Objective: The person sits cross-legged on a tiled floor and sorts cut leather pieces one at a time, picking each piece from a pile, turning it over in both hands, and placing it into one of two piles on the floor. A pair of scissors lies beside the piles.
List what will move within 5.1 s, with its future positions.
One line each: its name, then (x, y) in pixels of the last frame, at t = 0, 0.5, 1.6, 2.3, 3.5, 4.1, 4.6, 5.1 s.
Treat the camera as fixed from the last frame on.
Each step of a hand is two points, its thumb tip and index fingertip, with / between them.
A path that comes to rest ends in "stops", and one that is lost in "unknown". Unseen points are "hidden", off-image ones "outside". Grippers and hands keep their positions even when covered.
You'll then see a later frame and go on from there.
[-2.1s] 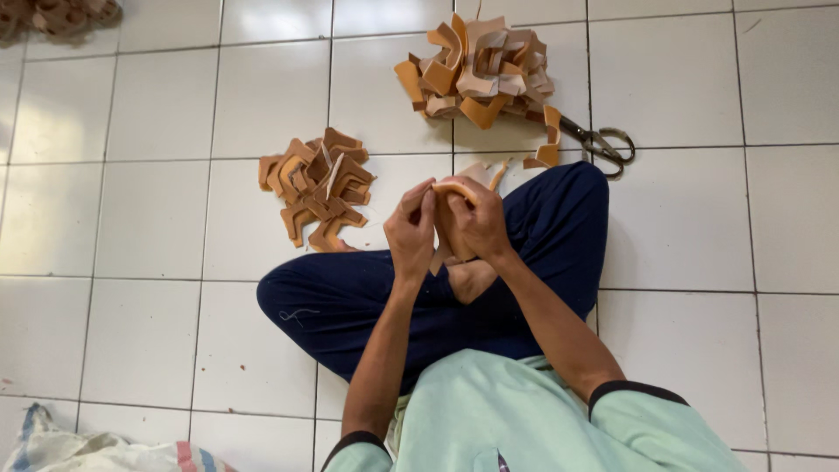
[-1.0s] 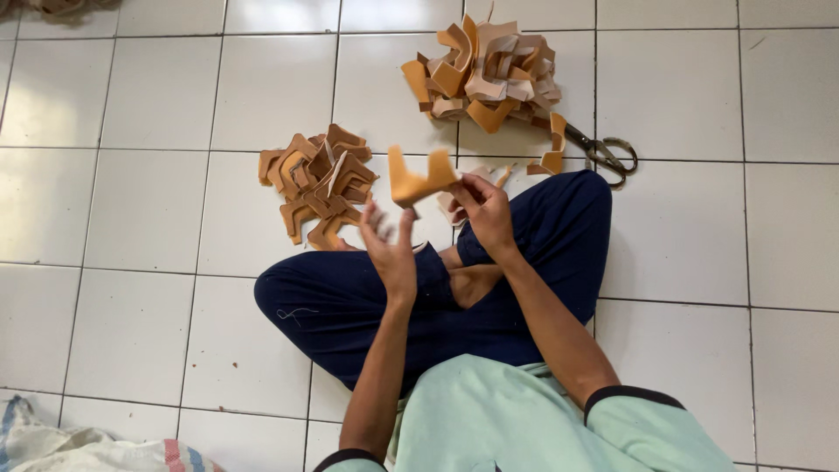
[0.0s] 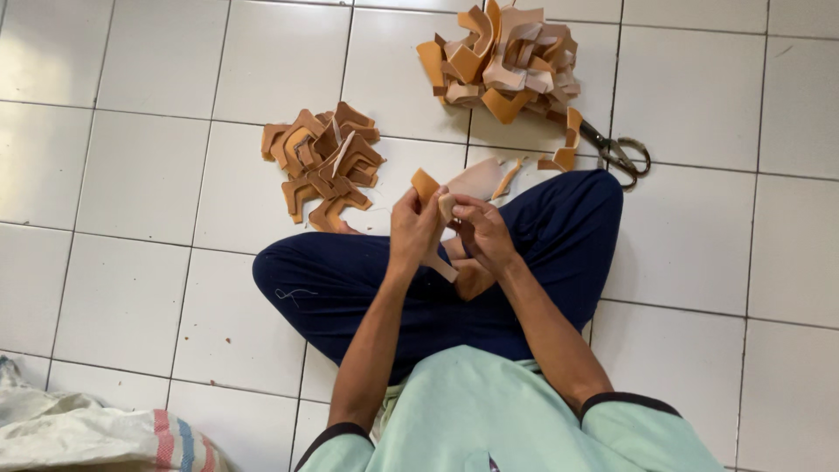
tan cut leather piece: (435, 216) (446, 193) (344, 162) stops
tan cut leather piece: (505, 49) (505, 49) (526, 38) (405, 190) (462, 213) (444, 176) (425, 214) (436, 206)
left hand: (442, 187)/(437, 190) (428, 179)/(426, 167) (356, 163)/(352, 153) (409, 192)/(399, 160) (423, 197)/(441, 197) (420, 196)/(375, 178) (429, 175)/(431, 191) (421, 180)/(407, 170)
right hand: (457, 209)/(441, 199) (443, 212)/(454, 190) (512, 58)/(521, 42) (414, 206)/(427, 169) (447, 183)/(442, 189) (458, 179)/(452, 171) (447, 200)/(440, 188) (444, 203)/(433, 196)

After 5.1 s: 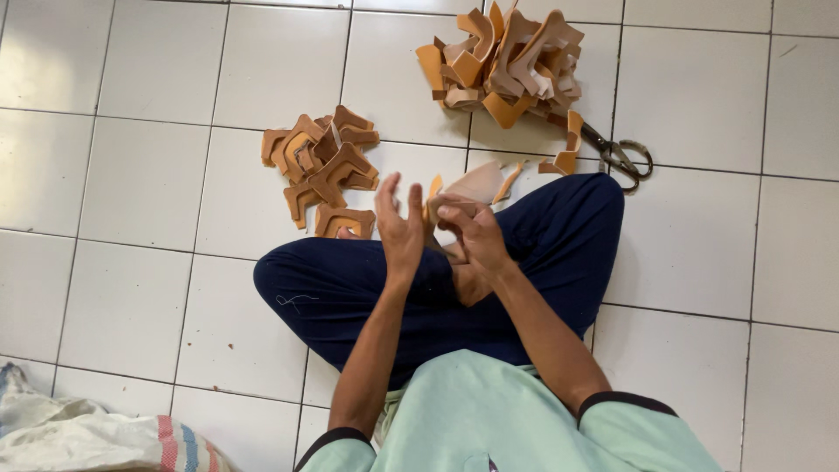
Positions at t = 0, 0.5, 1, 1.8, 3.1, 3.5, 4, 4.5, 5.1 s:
tan cut leather piece: (437, 212) (432, 192) (467, 173) (340, 146) (353, 153) stops
tan cut leather piece: (537, 47) (537, 47) (537, 47) outside (460, 216) (435, 178) (424, 188) (386, 187) (422, 229)
left hand: (421, 187)/(407, 176) (414, 171)/(422, 163) (444, 204)/(452, 190) (341, 162)/(336, 137) (433, 206)/(446, 196) (387, 192)/(398, 179) (429, 192)/(421, 191) (387, 181)/(382, 174) (418, 194)/(421, 203)
right hand: (444, 209)/(433, 202) (433, 234)/(436, 220) (453, 208)/(452, 201) (572, 35)/(570, 33) (454, 185)/(447, 196) (471, 184)/(438, 189) (442, 204)/(443, 187) (449, 215)/(460, 180) (440, 208)/(429, 202)

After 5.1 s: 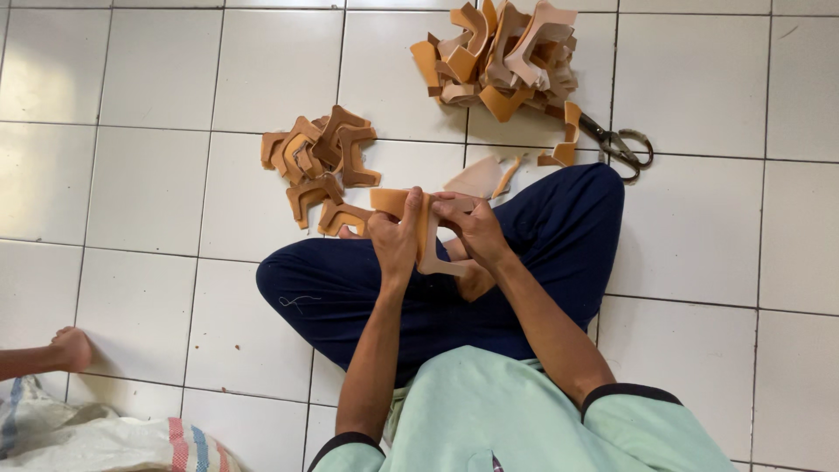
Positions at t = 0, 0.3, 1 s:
tan cut leather piece: (422, 226) (427, 230) (445, 206)
left hand: (416, 190)/(419, 199) (429, 193)/(431, 213) (424, 183)/(422, 172)
right hand: (439, 203)/(428, 198) (443, 208)/(432, 206) (436, 227)/(445, 214)

